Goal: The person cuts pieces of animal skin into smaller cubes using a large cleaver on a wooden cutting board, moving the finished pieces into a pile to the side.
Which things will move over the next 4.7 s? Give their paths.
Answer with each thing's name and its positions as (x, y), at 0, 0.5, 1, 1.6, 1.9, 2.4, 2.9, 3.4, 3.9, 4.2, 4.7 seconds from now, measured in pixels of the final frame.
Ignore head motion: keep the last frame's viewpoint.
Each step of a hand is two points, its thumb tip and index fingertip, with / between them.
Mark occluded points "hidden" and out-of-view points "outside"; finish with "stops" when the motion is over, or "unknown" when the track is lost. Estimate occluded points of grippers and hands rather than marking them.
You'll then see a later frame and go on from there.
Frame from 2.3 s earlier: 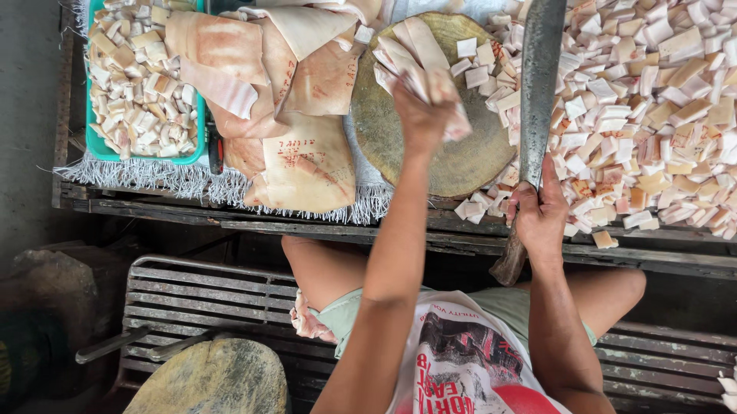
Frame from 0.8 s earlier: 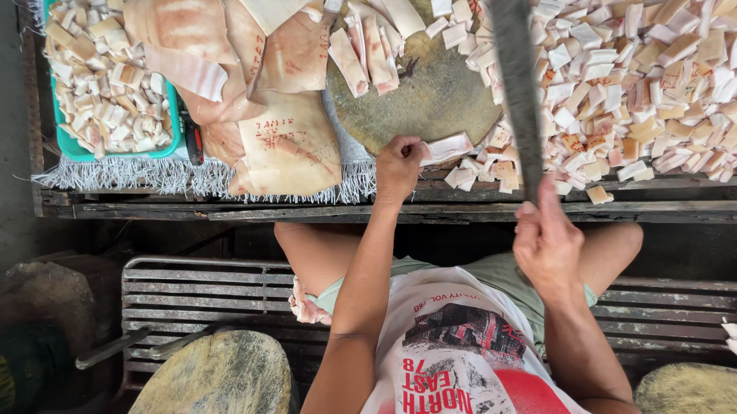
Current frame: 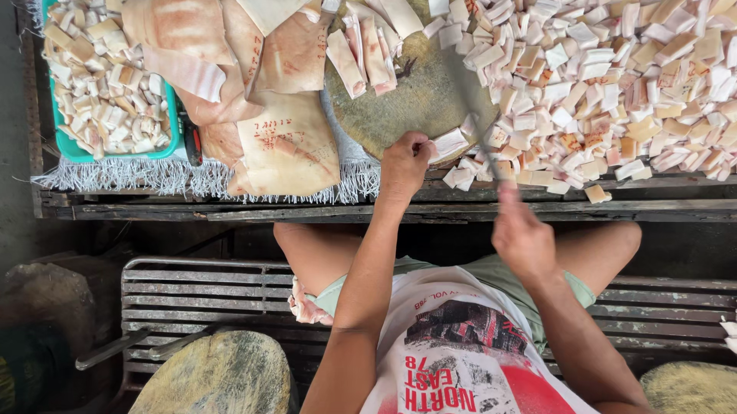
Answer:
large steel cleaver: (478, 127) (514, 116) (544, 117) (443, 162) (507, 113) (470, 137) (501, 126) (519, 114) (478, 132) (485, 115) (464, 142)
pale pork skin strip: (346, 64) (346, 64) (346, 64) (346, 64) (346, 64) (345, 56) (408, 103) (426, 136) (428, 146) (439, 142) (434, 147)
left hand: (429, 145)/(426, 142) (433, 142)/(426, 138) (426, 147)/(416, 143) (386, 116)/(380, 109) (365, 87)/(340, 65) (358, 79)/(350, 74) (389, 113)/(383, 98) (417, 156)/(406, 131) (417, 154)/(418, 138) (427, 153)/(420, 127) (427, 160)/(415, 128)
right hand: (505, 214)/(517, 182) (517, 214)/(533, 183) (523, 223)/(550, 190) (494, 238)/(491, 202) (521, 196)/(529, 162) (492, 208)/(497, 173) (516, 206)/(526, 170) (532, 212)/(552, 181) (513, 219)/(515, 182) (508, 217)/(520, 185) (498, 222)/(507, 189)

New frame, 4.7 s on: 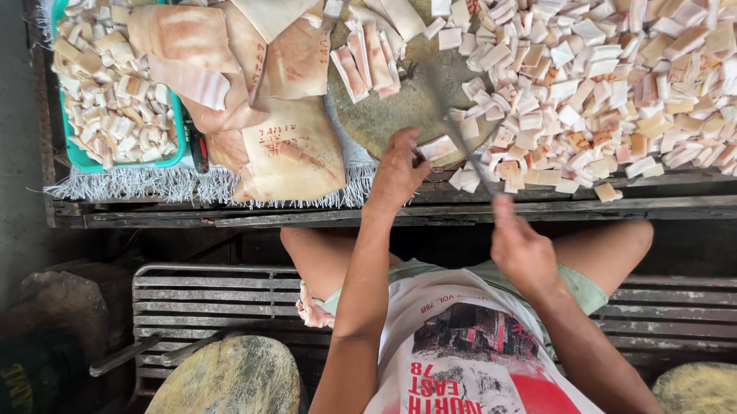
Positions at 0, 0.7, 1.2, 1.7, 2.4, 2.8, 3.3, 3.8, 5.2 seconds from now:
large steel cleaver: (463, 144) (465, 132) (494, 123) (500, 132) (438, 160) (421, 162) (479, 125) (533, 118) (492, 129)
pale pork skin strip: (349, 75) (349, 75) (366, 86) (433, 92) (390, 127) (377, 139) (440, 142) (436, 143) (433, 150)
left hand: (427, 163)/(414, 131) (354, 93)/(327, 88) (371, 110)/(368, 99) (425, 123)/(423, 112) (390, 138)/(377, 134) (393, 152)/(374, 161) (427, 150)/(432, 136) (417, 162)/(420, 135) (428, 138)/(427, 130)
right hand: (500, 223)/(508, 190) (505, 218)/(506, 183) (516, 202)/(526, 167) (514, 216)/(528, 181) (487, 233)/(482, 198) (471, 237)/(466, 199) (519, 203)/(517, 168) (536, 218)/(556, 191) (519, 217)/(527, 177)

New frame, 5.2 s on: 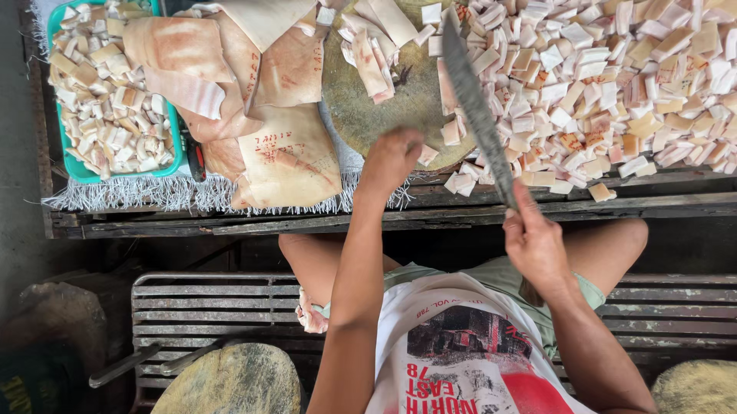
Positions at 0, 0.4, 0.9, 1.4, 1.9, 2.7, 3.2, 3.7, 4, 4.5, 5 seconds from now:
large steel cleaver: (484, 132) (520, 131) (506, 149) (447, 178) (451, 150) (538, 110) (557, 110) (507, 113) (437, 149) (437, 152) (494, 100)
pink pork skin strip: (447, 86) (449, 78) (452, 70) (370, 90) (381, 149) (435, 148) (434, 149) (431, 150) (426, 156) hidden hidden
left hand: (421, 142)/(420, 135) (448, 70)/(431, 50) (453, 74)/(445, 66) (372, 96)/(365, 78) (371, 158)/(364, 141) (415, 168)/(411, 147) (416, 166)/(413, 151) (421, 165)/(416, 155) (421, 167)/(416, 158) (373, 126)/(368, 118) (380, 86)/(357, 67)
right hand: (512, 219)/(519, 179) (528, 212)/(542, 177) (519, 222)/(529, 188) (487, 243)/(488, 206) (493, 226)/(491, 188) (528, 207)/(552, 178) (542, 215)/(566, 185) (525, 220)/(542, 187) (491, 232)/(486, 193) (496, 230)/(490, 192) (521, 177)/(524, 140)

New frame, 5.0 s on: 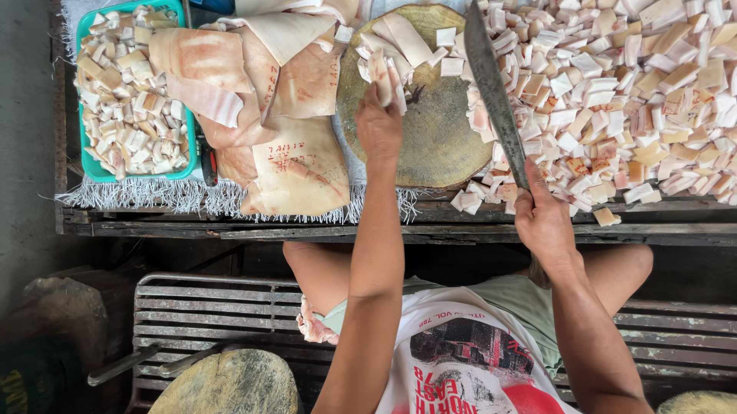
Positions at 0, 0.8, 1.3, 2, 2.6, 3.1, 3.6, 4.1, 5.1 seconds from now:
large steel cleaver: (503, 121) (510, 133) (477, 143) (519, 136) (507, 136) (467, 146) (449, 160) (453, 154) (484, 152)
pink pork skin strip: (381, 78) (439, 162) (433, 165) (430, 163) (424, 166) (426, 171) (427, 167) hidden hidden
pink pork skin strip: hidden (390, 88) (390, 88) (390, 88) (390, 88) (390, 88) (390, 88) (390, 88) (438, 162)
left hand: (393, 101)/(372, 83) (423, 169)/(414, 156) (421, 170)/(415, 163) (414, 167)/(411, 158) (413, 165)/(410, 156) (416, 167)/(411, 162) (417, 167)/(415, 164) (388, 113)/(374, 103) (431, 166)/(428, 151)
right hand: (527, 196)/(531, 161) (532, 230)/(545, 196) (513, 234)/(515, 197) (526, 239)/(549, 219) (524, 231)/(540, 199) (507, 236)/(510, 202) (491, 238)/(493, 202) (498, 230)/(497, 195) (513, 231)/(519, 195)

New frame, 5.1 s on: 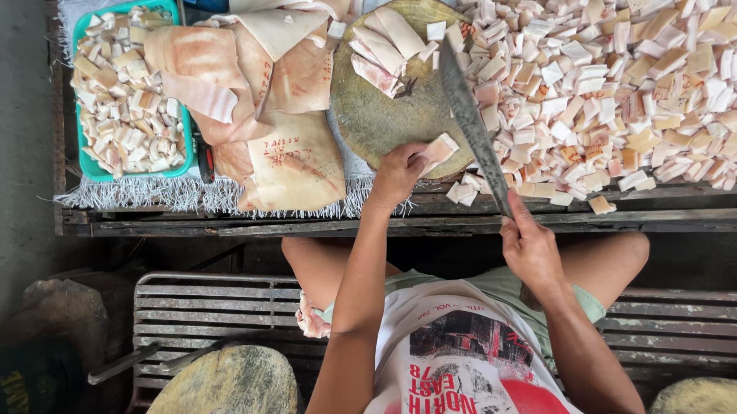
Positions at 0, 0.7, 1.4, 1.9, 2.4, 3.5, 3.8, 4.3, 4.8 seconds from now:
large steel cleaver: (480, 144) (453, 148) (459, 140) (443, 152) (436, 149) (496, 101) (513, 115) (469, 132) (434, 141)
streaky pork skin strip: (375, 76) (375, 76) (375, 76) (375, 76) (375, 76) (421, 75) (433, 75) (413, 150) (413, 152)
left hand: (427, 159)/(424, 143) (420, 174)/(419, 149) (424, 173)/(420, 160) (425, 172)/(420, 160) (424, 176)/(418, 163) (402, 53)/(399, 34) (431, 76)/(430, 67) (396, 157)/(396, 152) (404, 176)/(398, 153)
right hand: (509, 223)/(515, 187) (498, 230)/(496, 193) (502, 226)/(502, 190) (494, 230)/(489, 194) (484, 235)/(479, 200) (523, 191)/(529, 155) (529, 204)/(541, 167) (503, 217)/(507, 182) (484, 226)/(476, 192)

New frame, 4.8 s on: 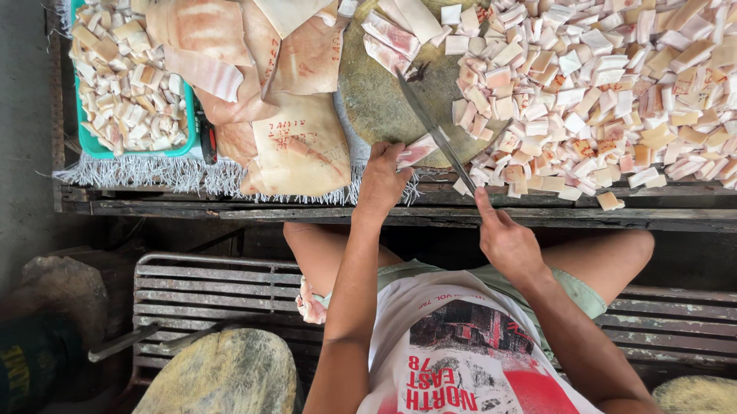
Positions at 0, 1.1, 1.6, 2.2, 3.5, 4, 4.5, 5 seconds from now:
large steel cleaver: (440, 138) (458, 137) (469, 129) (451, 164) (486, 128) (464, 144) (456, 136) (448, 151)
streaky pork skin strip: (419, 149) (434, 143) (430, 147) hidden hidden hidden hidden hidden
streaky pork skin strip: (387, 56) (387, 56) (387, 56) (387, 56) (440, 149) (438, 157) (443, 148) (440, 148)
left hand: (409, 173)/(403, 149) (425, 159)/(419, 145) (426, 161)/(417, 147) (379, 78)/(383, 60) (424, 151)/(424, 143) (426, 169)/(421, 143) (433, 164)/(429, 142) (435, 162)/(428, 142)
right hand: (488, 226)/(481, 191) (496, 216)/(501, 186) (497, 219)/(506, 190) (501, 240)/(497, 204) (518, 219)/(525, 184) (505, 229)/(507, 192) (500, 229)/(496, 191) (501, 228)/(501, 194)

